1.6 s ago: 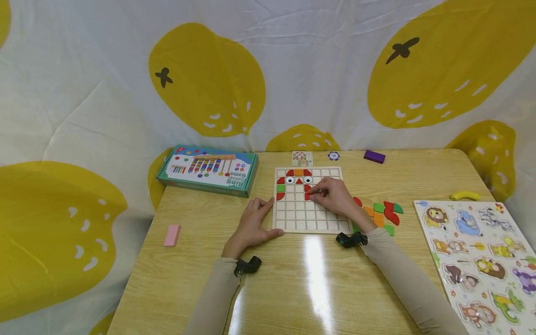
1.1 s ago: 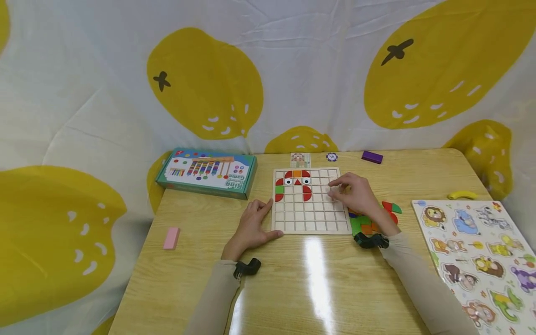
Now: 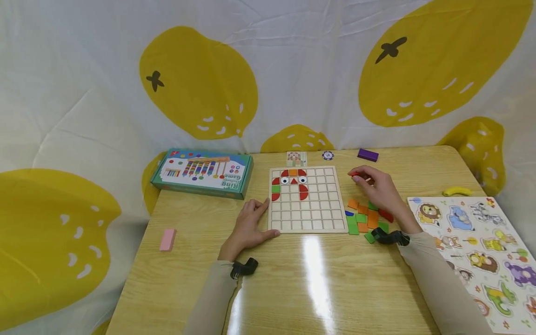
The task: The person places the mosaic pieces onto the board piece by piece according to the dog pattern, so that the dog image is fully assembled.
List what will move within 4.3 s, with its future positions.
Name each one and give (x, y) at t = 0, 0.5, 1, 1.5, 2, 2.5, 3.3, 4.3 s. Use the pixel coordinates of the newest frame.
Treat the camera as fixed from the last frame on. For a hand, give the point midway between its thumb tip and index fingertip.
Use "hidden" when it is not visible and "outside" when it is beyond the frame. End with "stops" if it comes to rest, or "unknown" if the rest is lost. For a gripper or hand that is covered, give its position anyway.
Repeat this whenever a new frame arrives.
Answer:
red quarter-circle tile: (355, 174) (311, 175) (289, 181) (285, 188) stops
red quarter-circle tile: (382, 204) (382, 204) (382, 204) (382, 204) (382, 204) (382, 204) (383, 206) (313, 185)
right hand: (353, 176) (310, 172) (291, 182) (286, 188) (293, 189) (373, 200) (387, 203) (315, 184)

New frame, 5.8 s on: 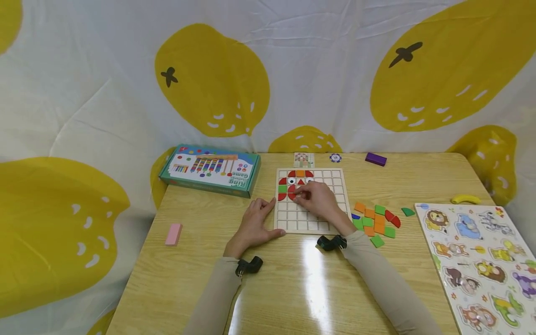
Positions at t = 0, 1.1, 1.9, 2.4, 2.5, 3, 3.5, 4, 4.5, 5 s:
light green square tile: (380, 209) (383, 205) (372, 193) stops
orange square tile: (379, 220) (379, 220) (379, 220) (379, 208) (376, 200) (306, 194) (301, 197) stops
right hand: (293, 198) (386, 207) (376, 195) (380, 207) (375, 198) (306, 195) (302, 198) (356, 204) (361, 201) (374, 189)

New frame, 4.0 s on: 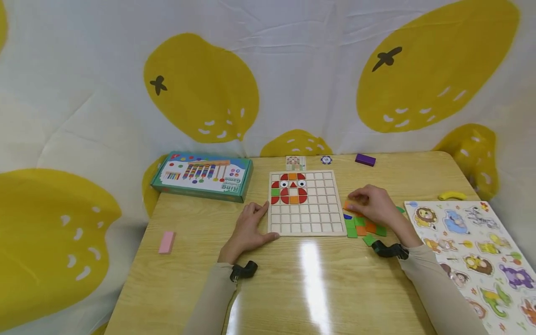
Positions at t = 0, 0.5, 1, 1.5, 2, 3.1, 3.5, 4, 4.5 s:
light green square tile: (361, 192) (362, 192) (362, 192) (362, 184) (302, 201) (294, 208) stops
light green square tile: (359, 221) (359, 221) (359, 221) (359, 221) (359, 221) (357, 220) (358, 216) (316, 204) (297, 216)
right hand: (347, 204) (352, 201) (365, 189) (365, 182) (303, 204) (352, 221) (358, 215) (319, 204) (296, 219)

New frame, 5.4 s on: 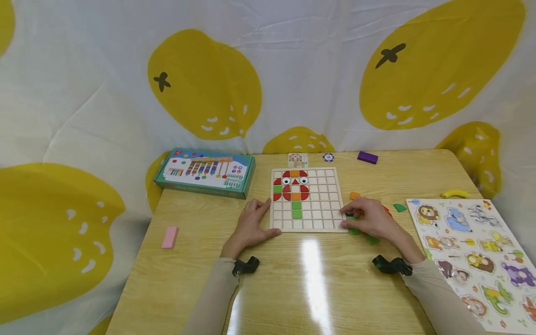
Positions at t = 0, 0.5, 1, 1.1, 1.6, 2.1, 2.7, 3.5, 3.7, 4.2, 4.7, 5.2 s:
light green square tile: (352, 219) (351, 218) (352, 213) (356, 210) (337, 196) (297, 221) stops
orange square tile: (362, 207) (362, 207) (362, 207) (362, 207) (362, 207) (362, 207) (362, 207) (364, 203) (357, 196) (307, 203) stops
right hand: (341, 220) (358, 220) (359, 216) (361, 214) (336, 198) (297, 224) (298, 227) (365, 204) (357, 195) (309, 204) (307, 206) (353, 193)

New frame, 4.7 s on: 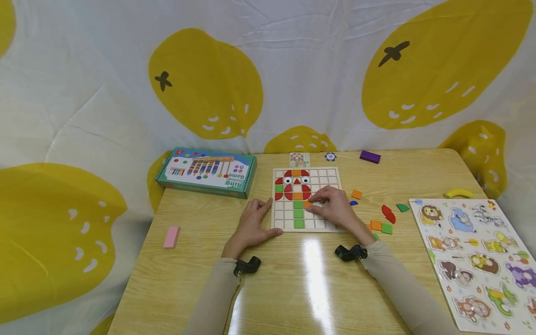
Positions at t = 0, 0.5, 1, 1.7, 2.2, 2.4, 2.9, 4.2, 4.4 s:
orange square tile: (357, 195) (357, 193) (357, 185) (308, 212) stops
orange square tile: (367, 228) (367, 228) (367, 228) (367, 228) (367, 228) (367, 228) (367, 228) (318, 205) (318, 205)
right hand: (309, 206) (355, 192) (355, 186) (309, 216) (310, 215) (330, 212) (368, 229) (319, 207) (321, 206)

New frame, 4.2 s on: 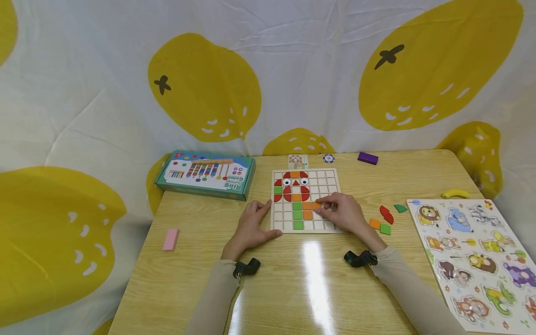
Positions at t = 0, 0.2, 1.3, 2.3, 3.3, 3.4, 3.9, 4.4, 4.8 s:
orange square tile: (375, 223) (375, 223) (374, 222) (323, 208) (317, 215) stops
dark green quarter-circle tile: (400, 208) (400, 208) (400, 208) (400, 208) (400, 208) (400, 208) (400, 209) (396, 207) (361, 192)
right hand: (317, 208) (320, 207) (374, 219) (325, 210) (336, 211) (356, 207) (404, 211) (395, 209) (361, 192)

